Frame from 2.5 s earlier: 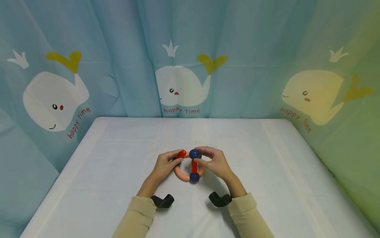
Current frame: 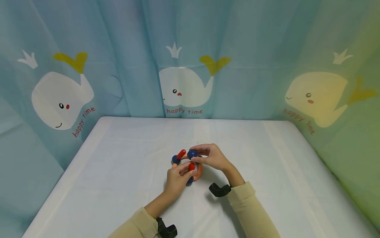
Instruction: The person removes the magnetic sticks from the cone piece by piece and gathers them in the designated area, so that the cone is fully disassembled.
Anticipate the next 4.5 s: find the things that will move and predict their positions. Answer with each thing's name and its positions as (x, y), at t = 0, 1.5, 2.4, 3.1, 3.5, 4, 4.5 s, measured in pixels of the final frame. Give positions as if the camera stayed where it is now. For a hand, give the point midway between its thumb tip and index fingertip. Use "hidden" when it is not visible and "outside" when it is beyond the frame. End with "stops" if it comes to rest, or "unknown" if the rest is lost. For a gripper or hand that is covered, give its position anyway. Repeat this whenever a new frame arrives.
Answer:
blue magnetic ball: (192, 155) (192, 155) (202, 138) (206, 139) stops
short red magnetic stick: (191, 169) (184, 160) (183, 160) (183, 159) (183, 159) (183, 161) (181, 163)
left hand: (201, 167) (201, 159) (202, 159) (202, 159) (202, 159) (199, 158) (185, 171)
right hand: (199, 154) (199, 154) (208, 138) (212, 138) (214, 140) (215, 140) (219, 150)

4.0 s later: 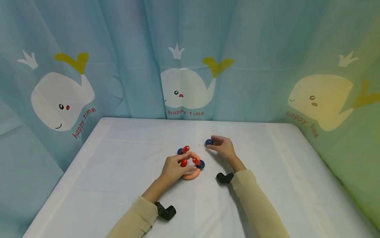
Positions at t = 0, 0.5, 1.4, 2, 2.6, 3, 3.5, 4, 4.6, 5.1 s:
short red magnetic stick: (184, 163) (183, 166) (187, 166) (188, 167) (188, 166) (203, 165) (212, 160) stops
curved peach magnetic stick: hidden (174, 161) (168, 164) (166, 165) (166, 166) (167, 170) stops
left hand: (201, 161) (186, 174) (192, 176) stops
right hand: (217, 142) (222, 152) (195, 169) (195, 168) (196, 168) (210, 167) (218, 163) (219, 160) stops

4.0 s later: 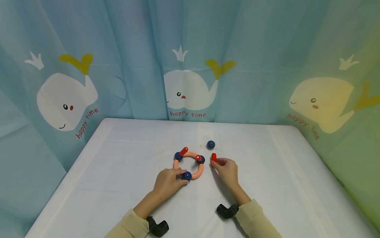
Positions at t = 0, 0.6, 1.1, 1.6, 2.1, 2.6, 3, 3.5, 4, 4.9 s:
left hand: (195, 177) (195, 177) (195, 177) (196, 178) (196, 179) (182, 156) (184, 158) stops
right hand: (221, 161) (220, 161) (223, 159) (215, 164) (198, 168) (190, 162) (185, 158) (185, 156) (185, 156) (192, 159)

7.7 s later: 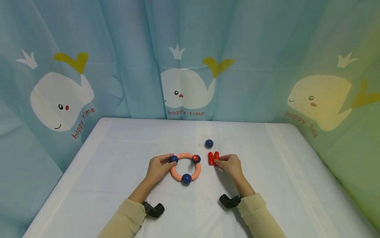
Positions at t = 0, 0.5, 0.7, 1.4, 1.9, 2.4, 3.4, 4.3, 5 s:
short red magnetic stick: (195, 158) (195, 158) (195, 158) (195, 158) (195, 158) (195, 158) (201, 150) (223, 155) (222, 158)
left hand: (182, 159) (182, 159) (182, 160) (187, 154) (203, 158) stops
right hand: (224, 161) (223, 161) (223, 161) (213, 157) (204, 160) (202, 159) (208, 152) (229, 157) (230, 159)

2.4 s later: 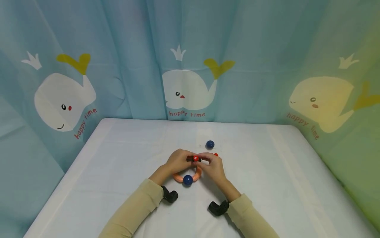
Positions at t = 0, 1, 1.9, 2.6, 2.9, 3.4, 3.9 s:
short red magnetic stick: (196, 159) (202, 150) (224, 156) (223, 158) stops
right hand: (203, 160) (209, 152) (230, 158) (231, 160) (231, 160) (230, 160) (233, 158)

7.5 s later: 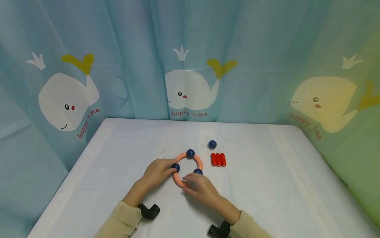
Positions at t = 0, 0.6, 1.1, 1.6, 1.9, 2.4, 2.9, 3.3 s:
curved peach magnetic stick: (179, 181) (178, 181) (179, 182) (186, 181) (197, 171) (215, 163) (225, 159) (230, 159)
right hand: (190, 185) (190, 186) (191, 187) (197, 185) (207, 176) (225, 166) (234, 163) (238, 163)

